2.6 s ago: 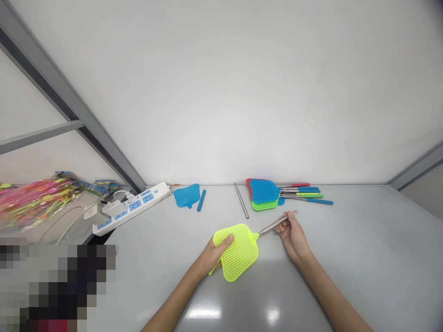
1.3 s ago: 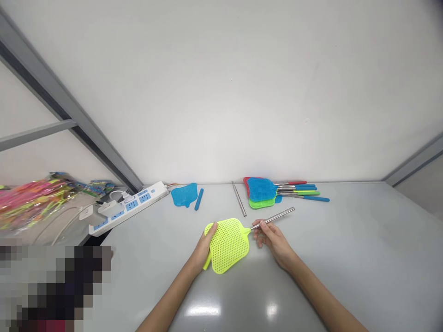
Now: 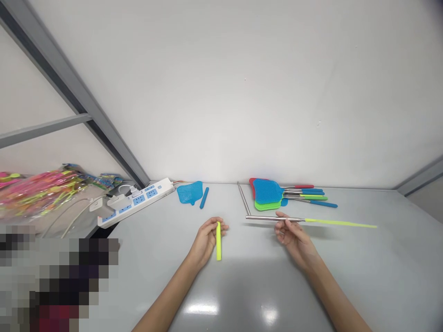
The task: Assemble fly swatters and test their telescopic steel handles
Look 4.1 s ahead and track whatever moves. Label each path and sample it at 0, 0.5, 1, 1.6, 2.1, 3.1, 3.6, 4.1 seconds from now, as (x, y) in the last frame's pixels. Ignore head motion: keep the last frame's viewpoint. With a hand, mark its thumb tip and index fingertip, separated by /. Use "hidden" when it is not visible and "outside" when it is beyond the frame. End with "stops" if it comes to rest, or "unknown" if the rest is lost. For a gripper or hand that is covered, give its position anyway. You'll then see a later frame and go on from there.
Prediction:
neon yellow fly swatter with steel shaft: (320, 221) (326, 242) (324, 240) (321, 242) (321, 239) (313, 219) (272, 184) (266, 181)
neon yellow handle grip: (219, 241) (224, 225) (227, 219) (228, 220) (234, 222) (244, 243) (238, 250) (238, 239)
left hand: (219, 224)/(222, 221) (213, 218)/(213, 212) (214, 219)/(214, 214) (214, 219)/(214, 214) (216, 220)/(220, 216) (241, 245)/(247, 255) (244, 254)/(246, 257) (238, 237)/(242, 249)
right hand: (287, 221)/(279, 214) (286, 220)/(276, 217) (289, 218)/(278, 231) (282, 222)/(271, 232) (285, 220)/(273, 226) (281, 219)/(267, 224) (270, 197)/(255, 199) (267, 183)/(258, 189)

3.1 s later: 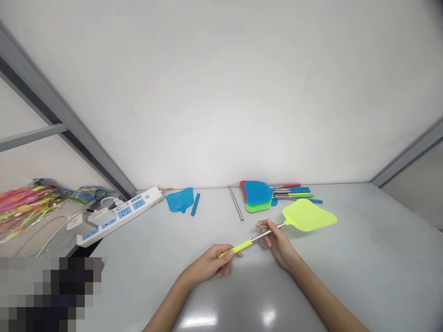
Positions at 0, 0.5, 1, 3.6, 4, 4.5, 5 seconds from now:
neon yellow fly swatter with steel shaft: (300, 218) (260, 186) (254, 184) (272, 181) (271, 179) (269, 179) (261, 190)
neon yellow handle grip: (237, 248) (232, 256) (231, 244) (237, 247) (248, 256) (251, 253) (245, 252)
left hand: (234, 251)/(241, 260) (237, 259)/(239, 262) (231, 243)/(236, 254) (235, 269)/(234, 243) (250, 270)/(253, 287) (254, 260)/(251, 283) (243, 255)/(243, 278)
right hand: (271, 220)/(258, 226) (259, 199)/(245, 203) (256, 186)/(248, 193) (265, 181)/(266, 188) (268, 179)/(269, 193) (266, 180)/(268, 195) (254, 189)/(258, 202)

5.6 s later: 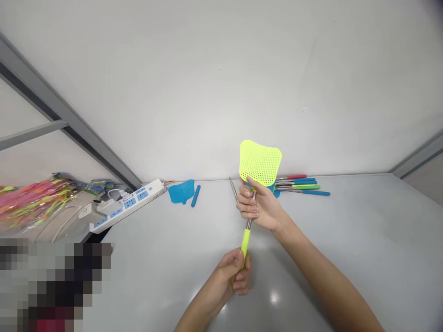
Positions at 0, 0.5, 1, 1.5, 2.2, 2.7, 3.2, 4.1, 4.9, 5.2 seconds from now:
neon yellow fly swatter with steel shaft: (259, 170) (251, 182) (250, 182) (247, 187) (250, 188) (249, 182) (250, 179) (256, 181) (256, 183) (268, 176)
neon yellow handle grip: (244, 247) (231, 251) (232, 248) (232, 252) (233, 253) (233, 249) (235, 247) (242, 242) (242, 242) (238, 248)
left hand: (244, 251)/(247, 270) (241, 247)/(229, 267) (237, 245)/(229, 260) (237, 250)/(228, 264) (237, 252)/(229, 264) (239, 244)/(228, 260) (241, 247)/(236, 261) (241, 250)/(244, 263) (240, 247)/(245, 263) (231, 243)/(242, 258)
right hand: (248, 179)/(252, 195) (231, 197)/(240, 216) (227, 200)/(238, 218) (220, 209)/(234, 225) (221, 209)/(236, 224) (226, 203)/(236, 222) (234, 203)/(234, 211) (250, 185)/(250, 206) (248, 186)/(249, 205) (260, 178)/(260, 200)

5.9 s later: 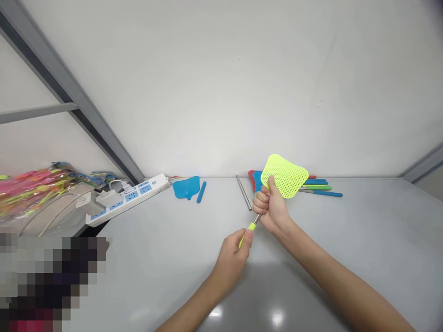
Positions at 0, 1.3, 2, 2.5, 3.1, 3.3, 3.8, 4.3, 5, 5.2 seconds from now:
neon yellow fly swatter with steel shaft: (281, 179) (293, 175) (281, 177) (281, 174) (284, 171) (293, 168) (288, 169) (277, 171) stops
neon yellow handle grip: (247, 233) (249, 231) (253, 236) (250, 242) (248, 242) (251, 233) (245, 241) (242, 246) (244, 243) (244, 242)
left hand: (252, 231)/(246, 248) (249, 236)/(253, 243) (250, 235)/(251, 253) (247, 235)/(253, 253) (246, 232)/(258, 247) (245, 231)/(257, 242) (237, 225)/(254, 239) (240, 230)/(253, 235) stops
right hand: (277, 175)/(271, 196) (284, 172)/(278, 194) (276, 173)/(270, 193) (275, 171)/(271, 192) (277, 168)/(273, 191) (287, 163)/(281, 186) (277, 168)/(273, 190) (265, 173)/(265, 196) stops

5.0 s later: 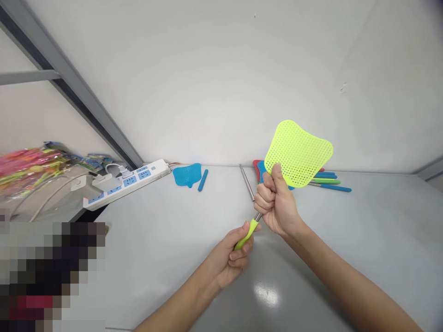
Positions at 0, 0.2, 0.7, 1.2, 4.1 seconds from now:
neon yellow fly swatter with steel shaft: (292, 160) (293, 159) (291, 155) (283, 159) (231, 159)
neon yellow handle grip: (247, 235) (247, 235) (246, 239) (253, 240) (237, 234)
left hand: (245, 224)/(257, 229) (246, 224)/(258, 229) (248, 222)/(265, 228) (253, 227)/(268, 242) (233, 211)/(247, 222)
right hand: (280, 165)/(276, 192) (281, 163)/(277, 191) (279, 159)/(279, 186) (269, 164)/(272, 189) unknown

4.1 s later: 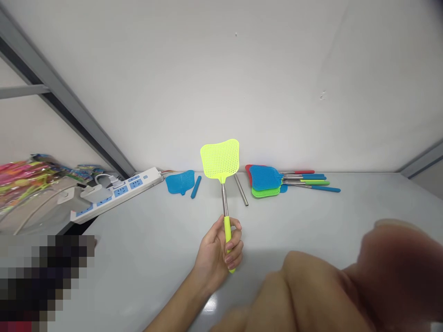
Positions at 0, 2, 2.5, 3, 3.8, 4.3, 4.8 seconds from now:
neon yellow fly swatter with steel shaft: (221, 165) (219, 167) (218, 168) (207, 174) (189, 185) (177, 226) (181, 237)
neon yellow handle grip: (228, 241) (228, 238) (228, 239) (235, 239) (246, 241) (253, 233) (253, 239)

